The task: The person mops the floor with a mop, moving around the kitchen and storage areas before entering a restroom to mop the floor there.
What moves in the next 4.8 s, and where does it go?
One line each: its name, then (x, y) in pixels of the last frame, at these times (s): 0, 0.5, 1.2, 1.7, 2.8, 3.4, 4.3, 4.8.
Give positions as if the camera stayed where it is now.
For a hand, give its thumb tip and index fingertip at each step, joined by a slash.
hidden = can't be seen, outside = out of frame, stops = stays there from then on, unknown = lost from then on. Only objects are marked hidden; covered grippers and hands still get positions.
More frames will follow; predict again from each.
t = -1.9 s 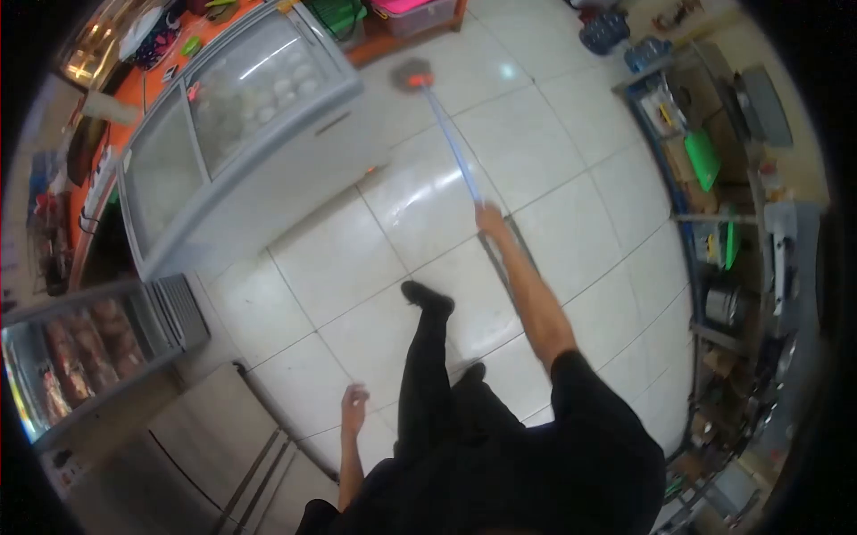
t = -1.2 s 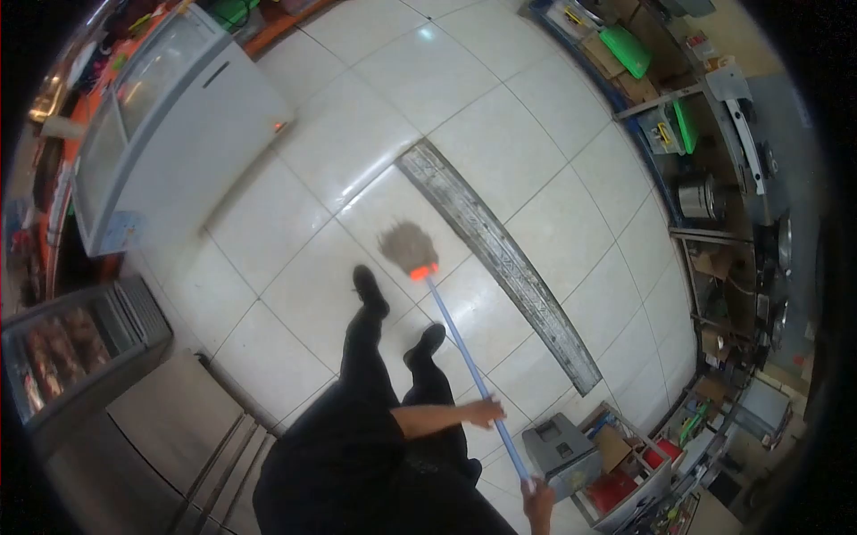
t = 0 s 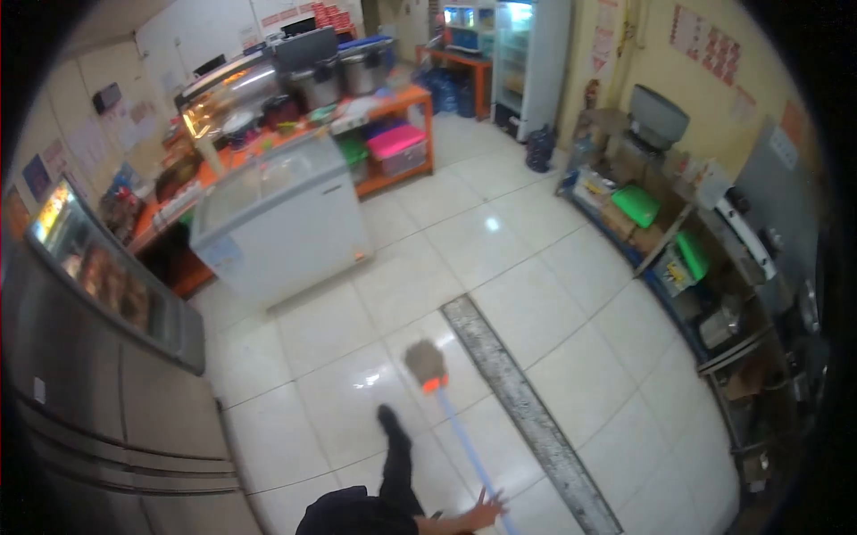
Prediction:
string mop with blue handle: (466, 444) (472, 445) (479, 447) outside outside outside outside outside

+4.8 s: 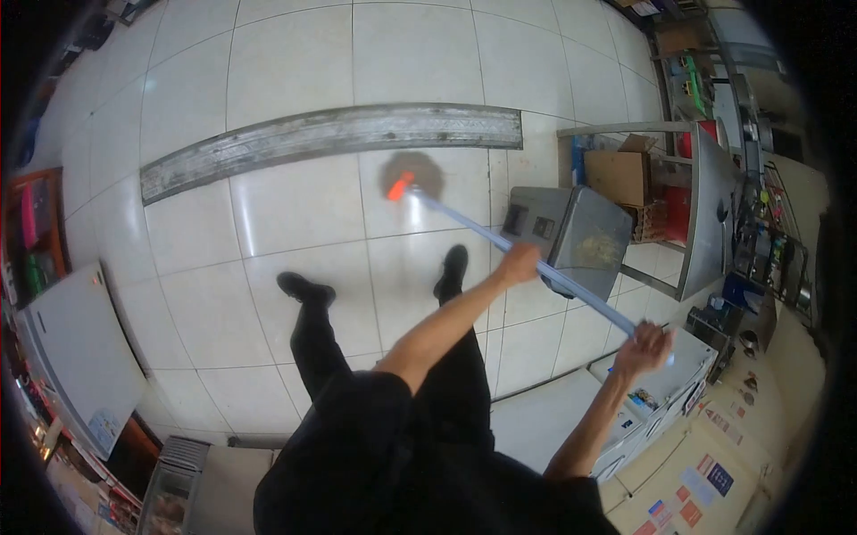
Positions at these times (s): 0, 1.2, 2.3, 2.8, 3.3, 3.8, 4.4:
string mop with blue handle: (498, 241) (595, 248) (516, 300) (521, 278) (128, 379) (87, 436) (99, 506)
left hand: (531, 267)/(529, 262) (596, 285)/(595, 280) (498, 297)/(497, 288) (552, 304)/(554, 300) (192, 388)/(173, 393) (216, 468)/(217, 468) (187, 491)/(190, 489)
right hand: (672, 329)/(652, 347) (685, 356)/(668, 366) (646, 365)/(632, 381) (667, 377)/(654, 389) (140, 355)/(146, 360) (51, 417)/(63, 421) (84, 500)/(85, 497)

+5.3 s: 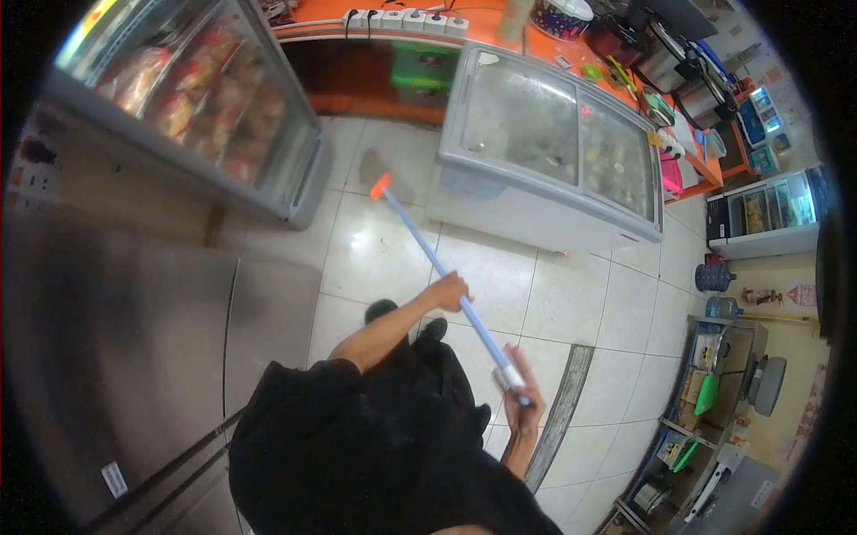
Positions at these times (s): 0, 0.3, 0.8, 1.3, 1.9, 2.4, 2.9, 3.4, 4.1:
string mop with blue handle: (434, 261) (409, 255) (369, 210) (358, 220) (357, 220) (377, 205) (382, 295) (403, 243) (371, 244)
left hand: (465, 302)/(460, 302) (425, 307)/(429, 303) (382, 258)/(384, 254) (366, 261)/(368, 258) (365, 257)/(366, 254) (378, 252)/(380, 249) (381, 341)/(387, 339) (407, 287)/(415, 282) (393, 278)/(392, 276)
right hand: (530, 381)/(517, 359) (447, 339)/(452, 333) (391, 271)/(392, 277) (377, 284)/(376, 293) (378, 288)/(375, 299) (370, 277)/(368, 288) (375, 384)/(372, 401) (409, 331)/(402, 350) (421, 307)/(425, 321)

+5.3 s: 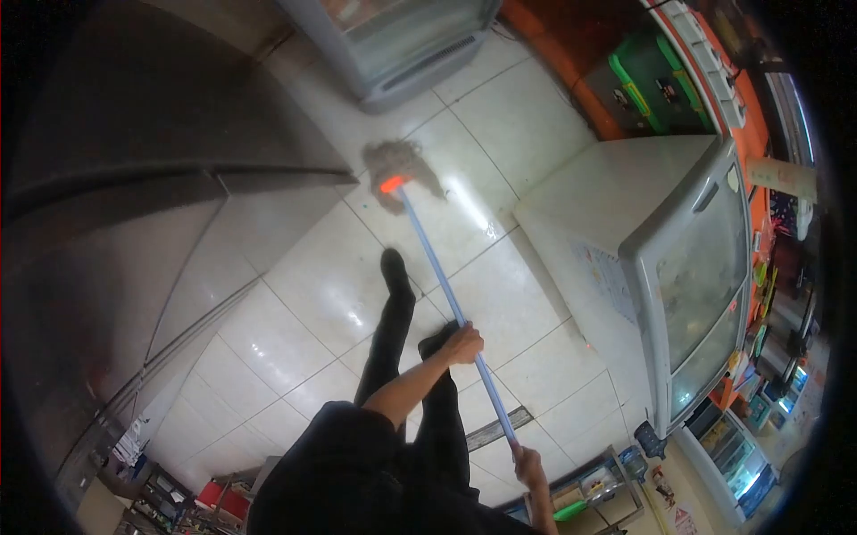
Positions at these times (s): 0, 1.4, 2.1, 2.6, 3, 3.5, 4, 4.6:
string mop with blue handle: (446, 288) (438, 241) (427, 313) (366, 399) (318, 464) (372, 428) (422, 432) (448, 454)
left hand: (465, 342)/(465, 339) (428, 274)/(425, 274) (372, 372)/(389, 354) (304, 446)/(315, 438) (293, 482)/(295, 483) (347, 455)/(345, 451) (393, 432)/(394, 431) (427, 440)/(428, 438)
right hand: (513, 443)/(510, 433) (401, 392)/(386, 409) (374, 418)/(362, 424) (321, 454)/(328, 448) (278, 518)/(270, 519) (303, 502)/(294, 503) (352, 494)/(339, 495) (384, 504)/(370, 502)

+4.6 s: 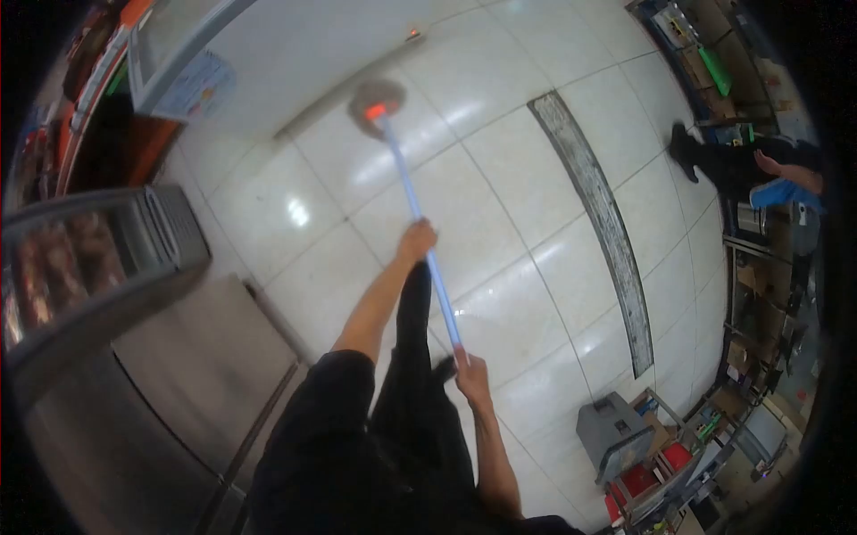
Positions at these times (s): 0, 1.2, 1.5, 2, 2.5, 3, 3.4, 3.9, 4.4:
string mop with blue handle: (416, 214) (600, 258) (611, 250) (636, 412) (616, 439) (549, 286) (574, 430) (554, 460) (477, 314)
left hand: (429, 240)/(426, 239) (591, 309)/(591, 302) (562, 242)/(569, 236) (612, 429)/(615, 426) (597, 460)/(599, 457) (498, 266)/(504, 259) (545, 415)/(549, 411) (536, 470)/(539, 469) (444, 275)/(450, 271)
right hand: (463, 345)/(461, 366) (711, 401)/(698, 404) (686, 340)/(674, 328) (637, 502)/(631, 502) (616, 530)/(612, 530) (611, 363)/(604, 367) (595, 515)/(585, 517) outside (540, 382)/(532, 380)

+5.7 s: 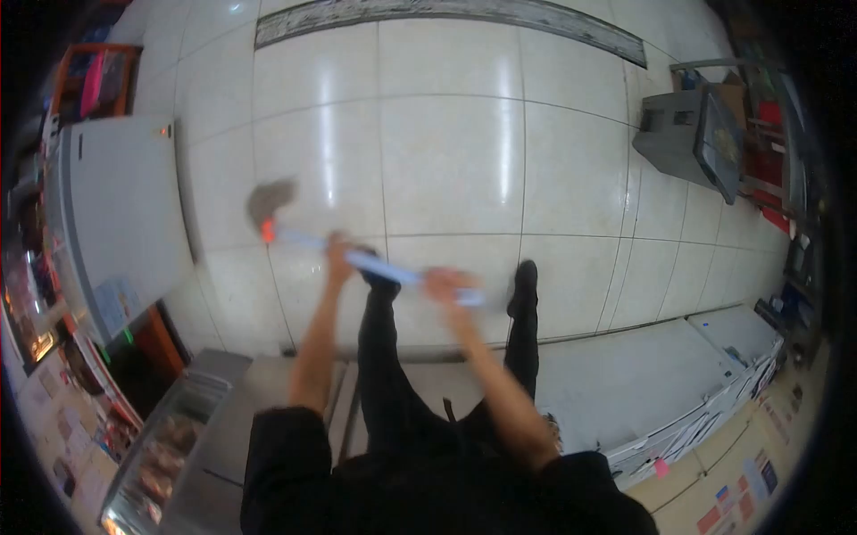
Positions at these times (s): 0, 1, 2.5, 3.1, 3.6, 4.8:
string mop with blue handle: (351, 255) (664, 335) (597, 329) (263, 377) (534, 354) (552, 376)
left hand: (361, 250)/(355, 247) (660, 355)/(661, 353) (650, 354)/(649, 346) (421, 448)/(411, 448) (564, 420)/(562, 414) (563, 442)/(561, 438)
right hand: (457, 283)/(453, 297) (723, 434)/(711, 440) (702, 404)/(707, 389) (317, 363)/(321, 357) (658, 377)/(655, 366) (677, 395)/(674, 382)

